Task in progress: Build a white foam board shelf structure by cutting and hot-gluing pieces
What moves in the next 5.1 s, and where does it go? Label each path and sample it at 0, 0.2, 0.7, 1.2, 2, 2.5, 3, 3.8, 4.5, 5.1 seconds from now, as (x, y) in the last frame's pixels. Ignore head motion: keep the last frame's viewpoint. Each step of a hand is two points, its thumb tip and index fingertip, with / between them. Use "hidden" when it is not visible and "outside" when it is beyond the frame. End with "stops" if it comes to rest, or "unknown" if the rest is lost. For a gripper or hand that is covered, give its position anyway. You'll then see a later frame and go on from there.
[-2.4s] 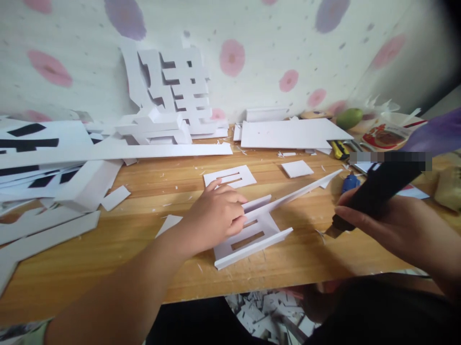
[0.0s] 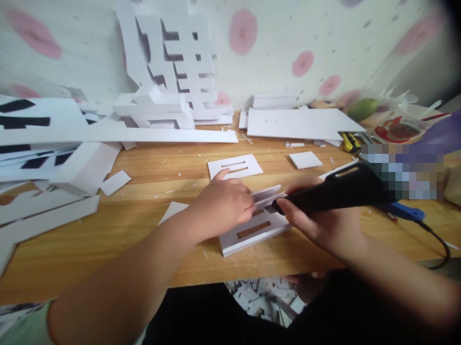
black utility knife: (321, 196) (330, 203) hidden (391, 244) (329, 249) (329, 249) (329, 249) (329, 249) (329, 249) (311, 211)
long white foam board strip: (268, 201) (280, 198) (293, 189) (298, 189) (311, 172) (317, 212) (312, 217) (329, 187) (306, 119) (284, 122)
left hand: (254, 209)/(241, 217) (253, 208)/(241, 216) (255, 208)/(246, 215) (256, 213)/(243, 218) (249, 184)/(243, 196) (255, 207)/(251, 214) (251, 218)/(243, 213) (245, 190)/(245, 180) (239, 180)/(226, 149) (227, 172)/(221, 143)
right hand: (281, 203)/(288, 202) (282, 203)/(288, 200) (298, 207)/(307, 199) (353, 217)/(340, 219) (349, 200)/(336, 194) (335, 233)/(337, 173) (343, 243)/(337, 175) (321, 203)/(329, 163) (346, 173)/(358, 140) (308, 208)/(302, 200)

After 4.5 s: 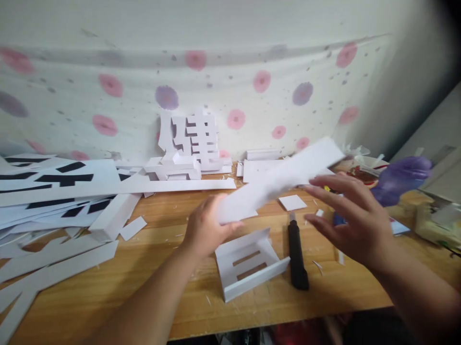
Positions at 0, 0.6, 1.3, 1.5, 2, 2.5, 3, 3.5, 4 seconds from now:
black utility knife: (296, 251) (306, 251) (285, 261) (284, 261) (283, 260) (282, 261) (284, 268) (286, 270) (313, 234)
long white foam board strip: (279, 179) (266, 181) (276, 192) (276, 195) (276, 195) (275, 196) (276, 192) (266, 184) (254, 170)
left hand: (239, 222)/(229, 199) (230, 216)/(225, 195) (238, 223)/(232, 203) (240, 223)/(233, 205) (238, 223)/(235, 206) (240, 221)/(234, 206) (237, 220)/(231, 204) (232, 215)/(225, 199) (222, 209)/(213, 193)
right hand: (304, 217)/(302, 197) (301, 247)/(295, 240) (279, 248)/(264, 218) (275, 246)/(260, 219) (274, 244)/(259, 218) (271, 244)/(257, 219) (273, 252)/(259, 224) (276, 258)/(262, 230) (297, 232)/(287, 210)

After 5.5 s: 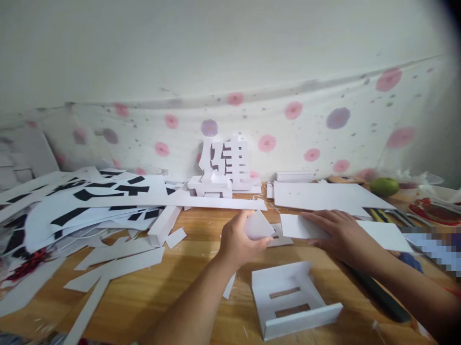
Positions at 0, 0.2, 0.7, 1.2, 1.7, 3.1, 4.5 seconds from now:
long white foam board strip: (339, 231) (308, 225) (302, 222) stops
small white foam board rectangle: (259, 226) (257, 224) (264, 228) (263, 235) (261, 234) (265, 236) (265, 236)
left hand: (271, 240)/(257, 220) (270, 237)/(254, 216) (278, 241)/(265, 219) (268, 229)/(262, 219) (266, 228)/(259, 217) (270, 231)/(264, 221) (271, 232)/(263, 222)
right hand: (308, 240)/(302, 217) (292, 230)/(285, 215) (353, 267)/(346, 263) (383, 286)/(397, 304) (386, 277)/(394, 288) (370, 274)/(362, 281) (378, 289)/(358, 291)

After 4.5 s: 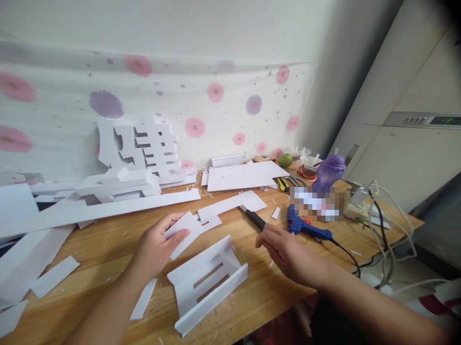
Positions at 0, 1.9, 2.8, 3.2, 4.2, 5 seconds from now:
small white foam board rectangle: (184, 233) (181, 230) (196, 246) (196, 247) (195, 246) (193, 246)
blue hot glue gun: (305, 225) (308, 206) (260, 237) (259, 236) (257, 236) (258, 241)
left hand: (188, 227)/(186, 217) (179, 222)/(176, 226) (191, 235)/(187, 239) (191, 237)/(189, 240) (190, 236)/(189, 239) (187, 235)/(188, 238)
right hand: (269, 244)/(258, 251) (308, 218)/(306, 214) (244, 256)/(245, 255) (243, 254)/(247, 256) (241, 255)/(243, 252) (242, 258)/(243, 256)

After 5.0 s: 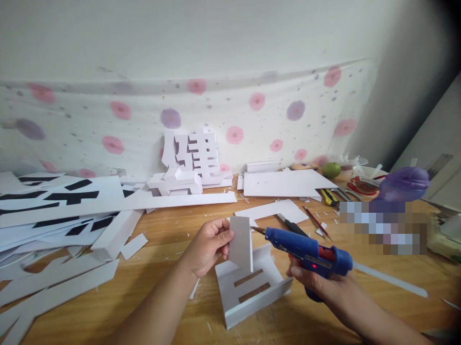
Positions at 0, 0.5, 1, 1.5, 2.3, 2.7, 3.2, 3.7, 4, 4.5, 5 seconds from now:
small white foam board rectangle: (241, 242) (240, 239) (237, 235) (236, 233) (237, 235) (236, 233) (235, 231) (231, 235) (225, 238) (244, 254) (255, 260)
blue hot glue gun: (310, 252) (312, 259) (313, 268) (313, 276) (313, 274) (313, 278) (312, 278) (387, 237) (375, 247) (353, 262) (353, 262)
left hand: (238, 232)/(234, 235) (236, 229)/(231, 233) (234, 228)/(230, 230) (232, 226)/(227, 229) (234, 227)/(228, 229) (233, 227)/(227, 228) (232, 226)/(226, 227) (231, 224)/(226, 224) (228, 226)/(226, 223) (245, 242)/(237, 240) (253, 258)/(251, 259)
right hand: (291, 266)/(290, 264) (292, 273)/(295, 277) (294, 281)/(294, 277) (296, 292)/(295, 286) (297, 291)/(292, 285) (298, 294)/(310, 304) (301, 297)/(314, 306) (374, 246)/(374, 243) (387, 263)/(372, 242) (343, 256)/(330, 240) (268, 253)/(265, 256)

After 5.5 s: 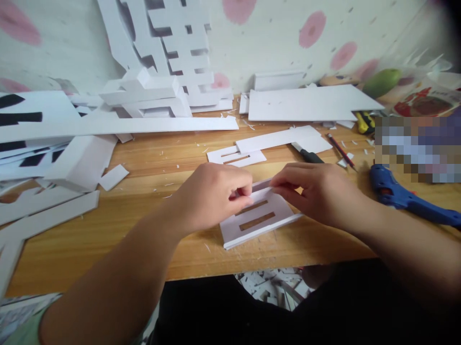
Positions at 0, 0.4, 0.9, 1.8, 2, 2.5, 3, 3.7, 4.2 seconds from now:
left hand: (249, 198)/(250, 205) (250, 200)/(242, 211) (244, 196)/(237, 203) (244, 198)/(233, 209) (244, 198)/(233, 210) (241, 196)/(234, 209) (242, 196)/(234, 211) (243, 195)/(238, 212) (244, 196)/(237, 209)

